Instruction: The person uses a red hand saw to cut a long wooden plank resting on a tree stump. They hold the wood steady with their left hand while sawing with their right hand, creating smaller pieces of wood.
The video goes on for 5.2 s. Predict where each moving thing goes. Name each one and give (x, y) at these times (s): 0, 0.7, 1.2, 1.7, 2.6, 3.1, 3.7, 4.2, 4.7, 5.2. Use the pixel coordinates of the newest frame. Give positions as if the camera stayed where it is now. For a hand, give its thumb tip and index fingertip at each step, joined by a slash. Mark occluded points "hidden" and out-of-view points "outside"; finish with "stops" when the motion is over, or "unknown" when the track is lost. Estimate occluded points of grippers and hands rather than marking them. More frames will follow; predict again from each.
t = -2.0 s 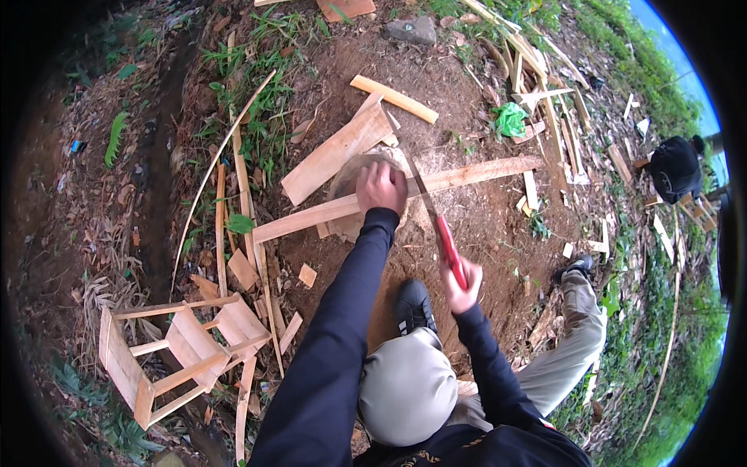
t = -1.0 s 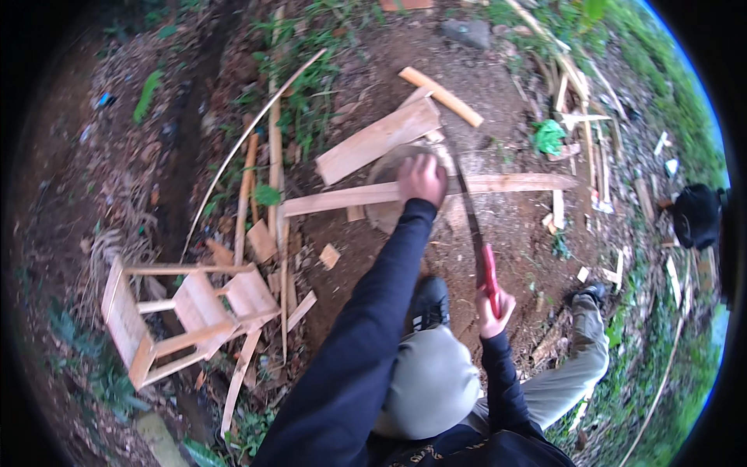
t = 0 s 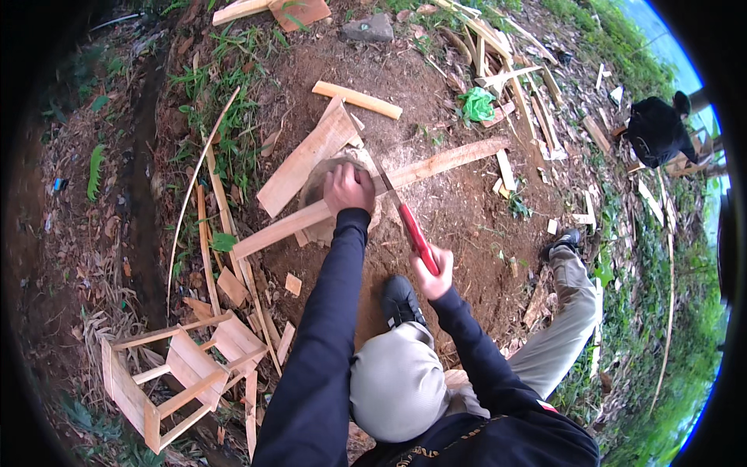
red-handled hand saw: (402, 208) (402, 209) (393, 190) (399, 207) (405, 223) (416, 243) (433, 226) (409, 227) (412, 232) (403, 215)
right hand: (416, 261)/(420, 267) (418, 266)/(424, 273) (412, 252)/(418, 260) (416, 263)/(422, 269) (418, 276)/(423, 283) (427, 291)/(430, 296) (444, 289)/(442, 287) (422, 280)/(422, 283) (423, 286)/(427, 292) (418, 275)/(424, 281)

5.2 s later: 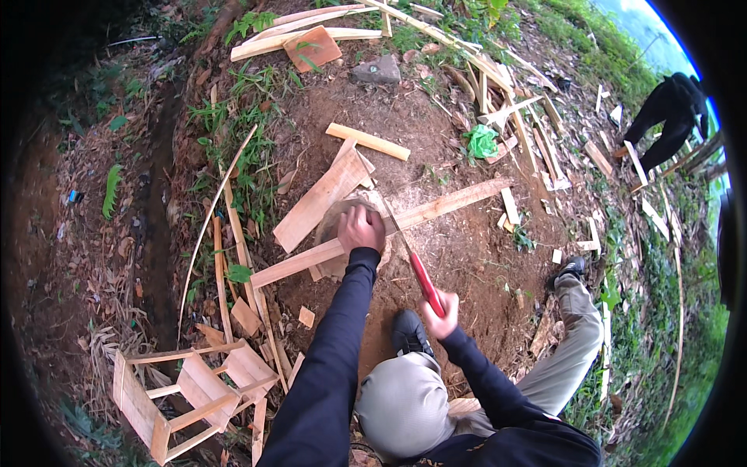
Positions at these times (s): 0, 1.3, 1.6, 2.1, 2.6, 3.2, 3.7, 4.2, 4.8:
red-handled hand saw: (410, 251) (419, 266) (429, 283) (424, 273) (419, 261) (419, 266) (419, 272) (426, 285) (431, 288)
right hand: (424, 307)/(430, 312) (427, 318)/(430, 324) (440, 330)/(444, 336) (435, 323)/(438, 328) (428, 310)/(430, 315) (431, 315)/(434, 319) (430, 322)/(433, 327) (438, 334)/(440, 337) (441, 339)/(445, 342)

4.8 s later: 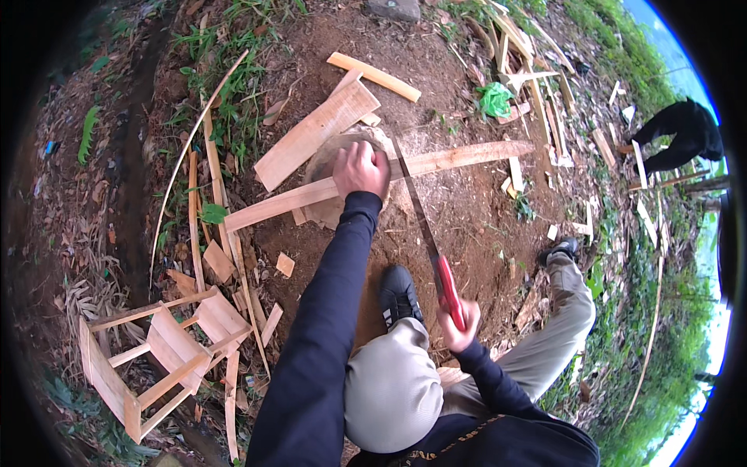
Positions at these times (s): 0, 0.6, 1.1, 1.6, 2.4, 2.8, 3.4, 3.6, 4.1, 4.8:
red-handled hand saw: (433, 248) (420, 206) (419, 198) (419, 201) (426, 222) (428, 250) (419, 205) (426, 241) (429, 246) (419, 194)
right hand: (439, 306)/(442, 310) (425, 267)/(429, 274) (428, 264)/(434, 271) (425, 264)/(431, 272) (431, 282)/(435, 290) (433, 310)/(438, 317) (425, 267)/(431, 276) (435, 304)/(437, 309) (439, 309)/(441, 313) (428, 263)/(432, 269)

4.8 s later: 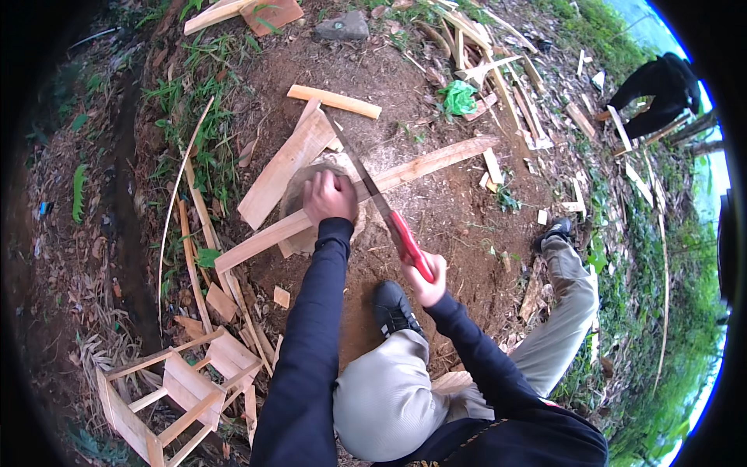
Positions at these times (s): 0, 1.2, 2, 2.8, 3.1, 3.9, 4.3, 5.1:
red-handled hand saw: (386, 210) (409, 256) (386, 220) (377, 212) (399, 272) (384, 226) (381, 205) (389, 220)
right hand: (407, 275)/(412, 280) (428, 313)/(428, 316) (404, 283)/(412, 290) (392, 273)/(401, 281) (419, 325)/(418, 325) (402, 287)/(411, 294) (397, 264)/(402, 271) (403, 274)/(412, 283)

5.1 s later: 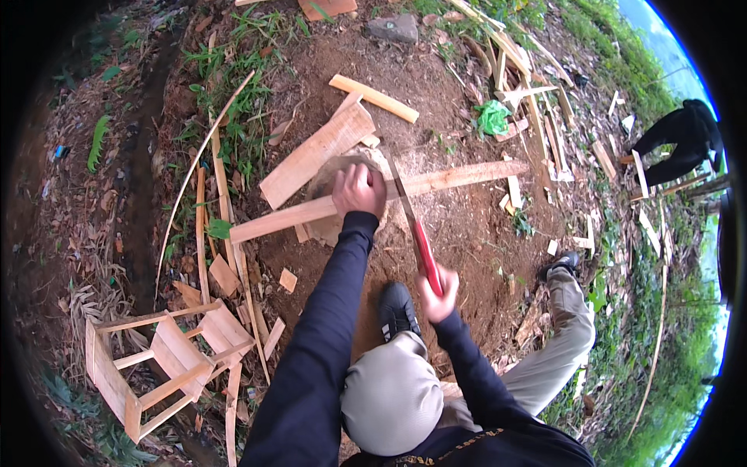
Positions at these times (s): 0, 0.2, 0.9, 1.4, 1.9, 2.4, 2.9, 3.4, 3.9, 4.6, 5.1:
red-handled hand saw: (414, 222) (418, 241) (417, 234) (409, 211) (405, 204) (410, 189) (433, 230) (423, 251) (417, 230) (424, 261) (435, 249)
right hand: (419, 277)/(425, 287) (426, 300)/(429, 307) (420, 288)/(424, 294) (414, 274)/(420, 284) (411, 269)/(418, 279) (416, 250)/(420, 258) (438, 287)/(439, 291) (427, 299)/(429, 304) (423, 286)/(426, 293) (427, 316)/(430, 319) (444, 303)/(454, 301)

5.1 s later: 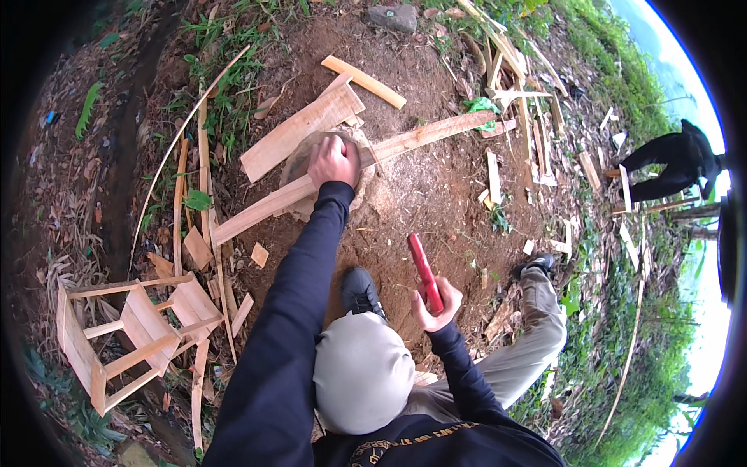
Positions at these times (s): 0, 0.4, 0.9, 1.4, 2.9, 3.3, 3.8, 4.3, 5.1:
left hand: (343, 142)/(339, 155) (345, 145)/(339, 159) (364, 164)/(348, 158) (353, 179)/(343, 159) (330, 161)/(322, 162) (339, 160)/(327, 164) (366, 177)/(348, 157) (366, 172)/(354, 156) (363, 171)/(353, 154)
right hand: (414, 287)/(424, 286) (414, 287)/(420, 300) (419, 286)/(420, 289) (419, 283)/(421, 288) (403, 289)/(405, 296) (411, 286)/(412, 296) (410, 277)/(412, 284) (401, 272)/(409, 289) (412, 275)/(412, 280)

